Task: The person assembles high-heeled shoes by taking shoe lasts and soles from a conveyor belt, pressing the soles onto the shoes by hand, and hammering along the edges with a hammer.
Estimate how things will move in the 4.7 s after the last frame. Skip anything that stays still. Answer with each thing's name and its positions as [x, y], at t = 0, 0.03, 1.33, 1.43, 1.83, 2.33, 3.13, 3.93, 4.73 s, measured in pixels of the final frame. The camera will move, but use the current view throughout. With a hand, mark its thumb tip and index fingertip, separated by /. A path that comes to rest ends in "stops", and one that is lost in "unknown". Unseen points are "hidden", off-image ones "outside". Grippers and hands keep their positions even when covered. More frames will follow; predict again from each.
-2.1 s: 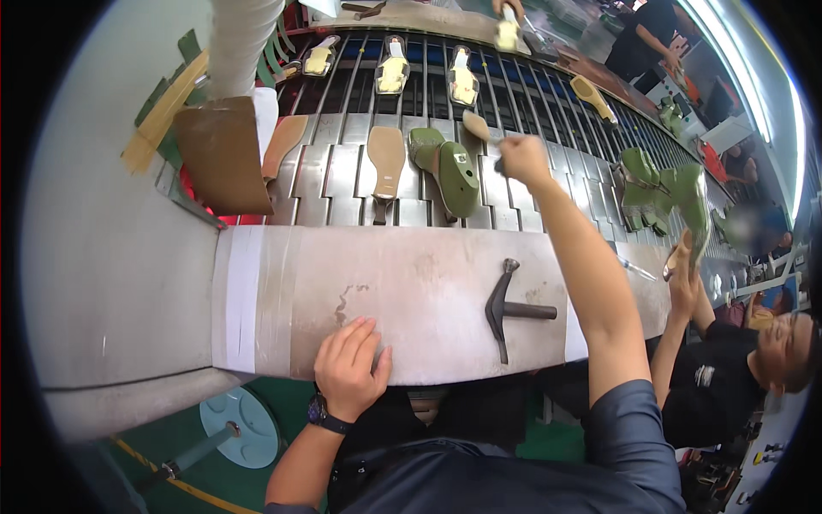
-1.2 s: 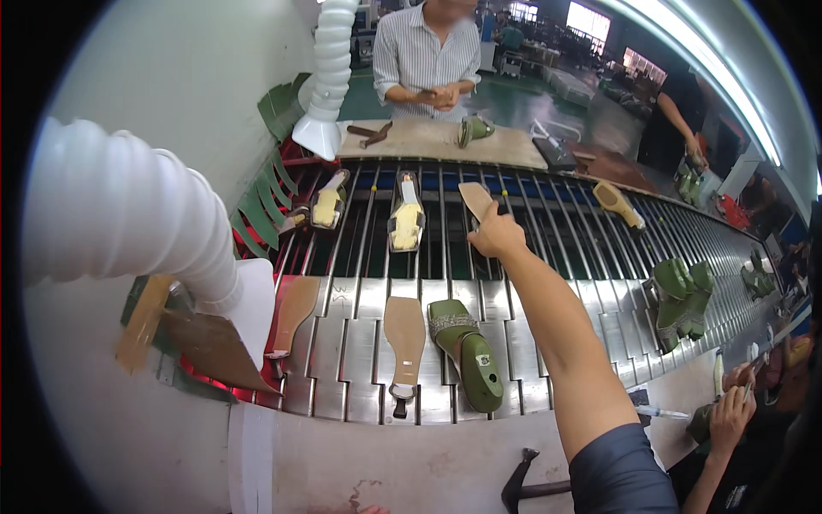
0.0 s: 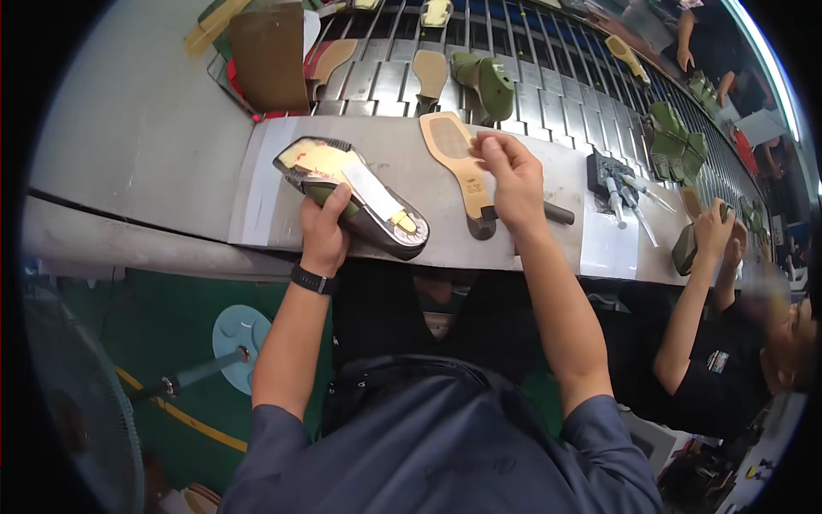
tan sole with high heel: [462, 167] [461, 176] [489, 283] [506, 275] [453, 255] [429, 235] [417, 234] [427, 220] [431, 199]
green shoe last with silver upper: [353, 190] [355, 195] [418, 197] [427, 200] [437, 189] [438, 203] [440, 210] [429, 251] [443, 189]
left hand: [344, 183]/[346, 169] [344, 185]/[347, 170] [398, 193]/[413, 146] [395, 151]/[410, 109] [429, 170]/[432, 135] [421, 233]/[438, 154] [409, 232]/[427, 161] [357, 122]/[439, 126] [369, 167]/[422, 117]
right hand: [474, 150]/[482, 139] [477, 148]/[471, 147] [486, 292]/[478, 287] [494, 282]/[483, 277] [459, 260]/[429, 256] [448, 263]/[414, 265] [434, 261]/[405, 266] [445, 219]/[417, 233] [459, 193]/[426, 219]

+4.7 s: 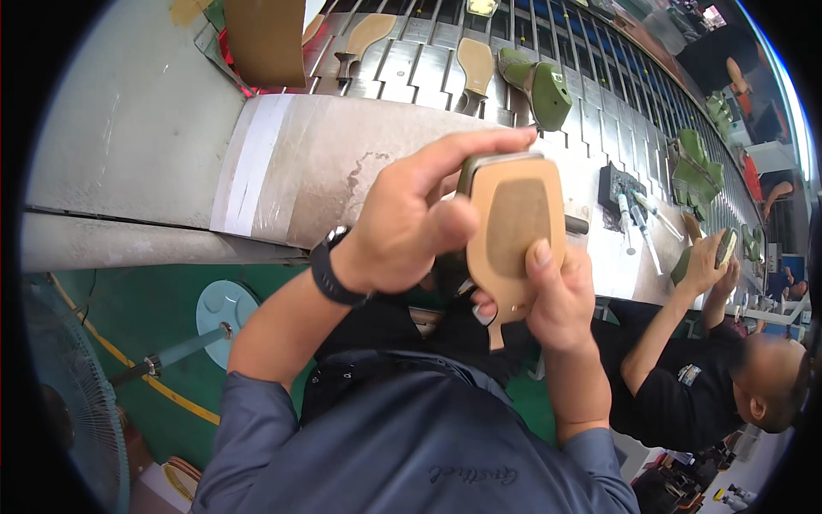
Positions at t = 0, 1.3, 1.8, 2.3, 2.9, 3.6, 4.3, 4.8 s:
tan sole with high heel: [514, 242] [367, 287] [346, 259] [348, 252] [510, 259] [421, 284] [414, 276] [422, 259]
green shoe last with silver upper: [467, 180] [395, 249] [380, 226] [387, 223] [482, 232] [399, 240] [396, 246] [401, 246]
left hand: [480, 220]/[512, 133] [368, 229]/[334, 200] [313, 162]/[299, 160] [316, 161]/[302, 157] [363, 150]/[425, 165] [370, 149]/[432, 175] [348, 173]/[436, 181] [371, 130]/[440, 159]
right hand: [539, 234]/[487, 248] [382, 305]/[407, 321] [375, 286]/[406, 301] [383, 263]/[409, 286] [583, 204]/[567, 175] [441, 258]/[425, 224] [432, 238]/[425, 212] [437, 211]/[433, 189]

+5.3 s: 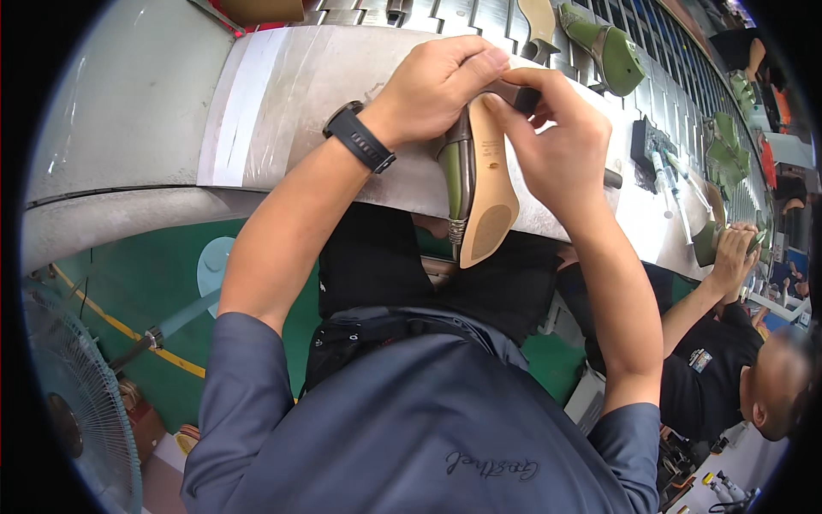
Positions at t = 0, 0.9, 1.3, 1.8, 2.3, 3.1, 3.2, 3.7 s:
tan sole with high heel: [492, 173] [499, 176] [500, 173] [502, 173] [499, 175] [468, 152] [476, 168] [472, 170]
green shoe last with silver upper: [456, 167] [466, 172] [471, 170] [471, 169] [467, 166] [459, 120] [465, 127] [466, 128]
left hand: [500, 55]/[507, 69] [501, 40]/[506, 59] [504, 40]/[503, 60] [509, 41]/[502, 61] [508, 41]/[504, 61] [428, 162]/[400, 108] [443, 195]/[430, 135] [447, 199]/[449, 143]
right hand: [498, 101]/[513, 87] [480, 109]/[504, 134] [487, 132]/[518, 150] [484, 123]/[513, 148] [489, 149]/[486, 123] [479, 155]/[499, 86] [488, 164]/[501, 85] [472, 173]/[485, 96]

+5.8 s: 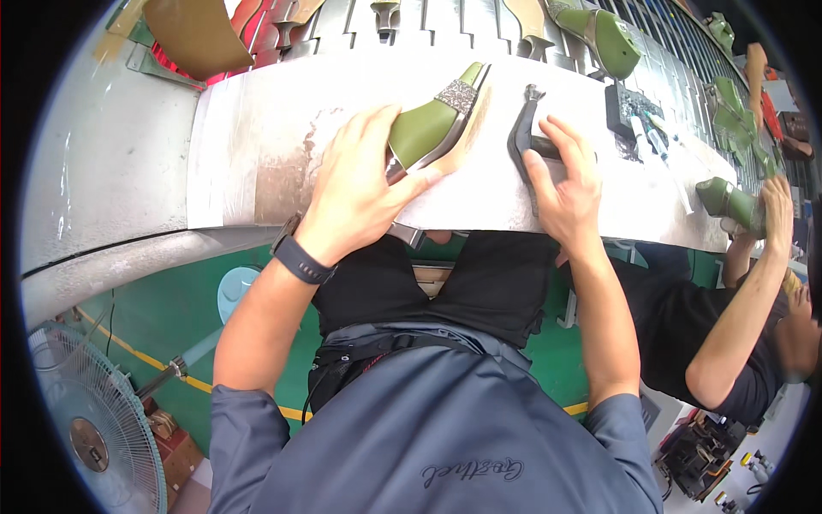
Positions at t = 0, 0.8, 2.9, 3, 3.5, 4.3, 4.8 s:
tan sole with high heel: [452, 157] [459, 143] [468, 139] [468, 139] [466, 138] [444, 168] [445, 166]
green shoe last with silver upper: [421, 135] [436, 130] [438, 127] [437, 127] [455, 128] [424, 139] [427, 136]
black cobbler's hammer: [527, 144] [555, 168] [509, 40] [508, 36] [492, 40] [451, 176] [438, 206]
left hand: [421, 166]/[396, 101] [471, 150]/[449, 55] [451, 178]/[472, 79] [451, 178]/[471, 79] [458, 170]/[455, 65] [422, 139]/[422, 105] [425, 139]/[424, 107]
right hand: [513, 153]/[532, 110] [525, 156]/[521, 129] [512, 110]/[510, 87] [514, 106]/[509, 87] [506, 112]/[502, 95] [453, 204]/[461, 171] [414, 233]/[417, 196]

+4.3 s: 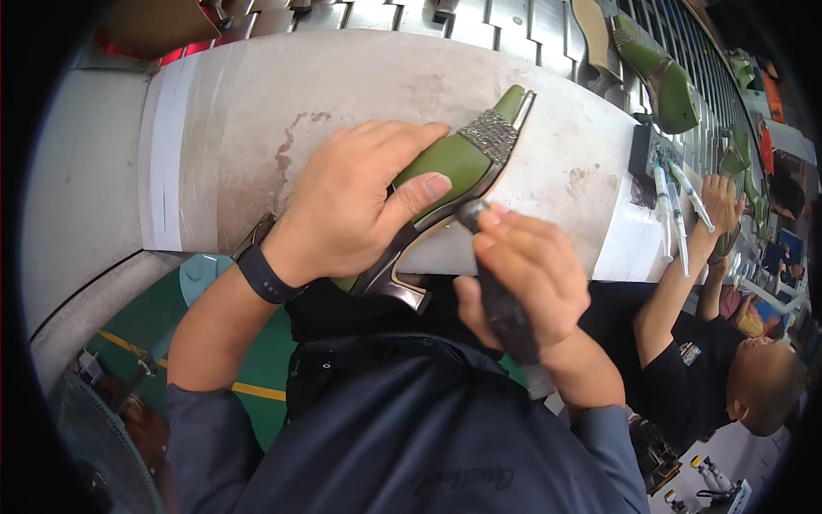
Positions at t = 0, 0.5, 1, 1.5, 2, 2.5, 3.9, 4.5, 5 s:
tan sole with high heel: [460, 216] [463, 215] [489, 166] [498, 116] [601, 203] [527, 333] [407, 187] [412, 194] [413, 191]
green shoe last with silver upper: [439, 173] [444, 171] [463, 160] [456, 114] [558, 205] [378, 253] [351, 176] stops
black cobbler's hammer: [503, 302] [472, 319] [677, 235] [581, 132] [720, 427] [753, 365] [523, 245] [477, 386] [496, 340]
left hand: [439, 177]/[441, 125] [442, 176]/[443, 128] [484, 192]/[474, 103] [496, 149]/[473, 36] [584, 233]/[682, 109] [520, 288]/[633, 200] [435, 274]/[405, 228] [429, 270]/[403, 227] [406, 251]/[405, 236]
right hand: [466, 264]/[487, 235] [420, 296]/[431, 263] [683, 217]/[672, 174] [571, 94]/[556, 92] [697, 450]/[733, 349] [728, 388]/[707, 284] [502, 228]/[483, 204] [433, 371]/[437, 349] [461, 337]/[466, 300]

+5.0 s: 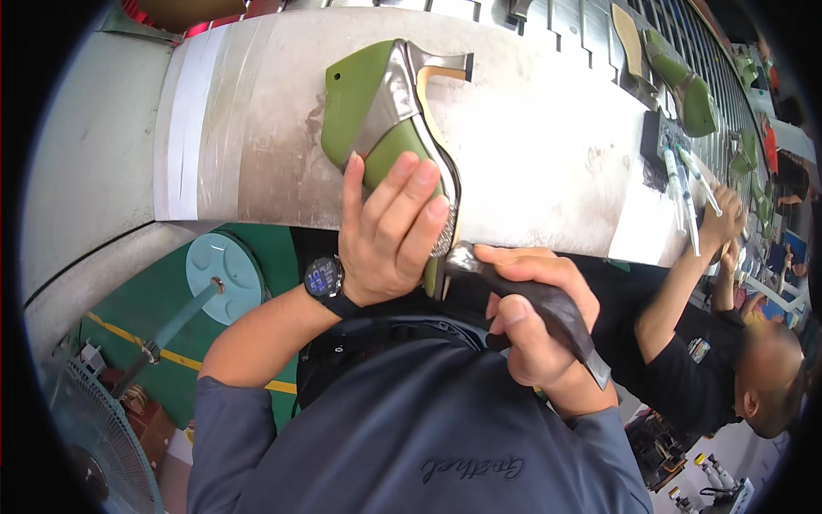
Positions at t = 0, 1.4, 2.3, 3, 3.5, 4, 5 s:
tan sole with high heel: [450, 157] [455, 155] [466, 150] [473, 175] [469, 171] [505, 180] hidden
green shoe last with silver upper: [392, 139] [414, 165] [423, 157] [439, 170] [434, 171] [465, 171] outside
black cobbler's hammer: [533, 302] [530, 107] [526, 73] [581, 167] [623, 172] [696, 235] [592, 169]
left hand: [439, 218]/[443, 198] [406, 226]/[404, 62] [411, 208]/[405, 53] [427, 210]/[469, 132] [435, 211]/[474, 135] [452, 214]/[491, 136] [465, 165]/[466, 148]
right hand: [498, 299]/[504, 261] [508, 65]/[491, 82] [496, 31]/[484, 67] [582, 122]/[554, 121] [667, 152]/[619, 145] [663, 223]/[624, 233] outside

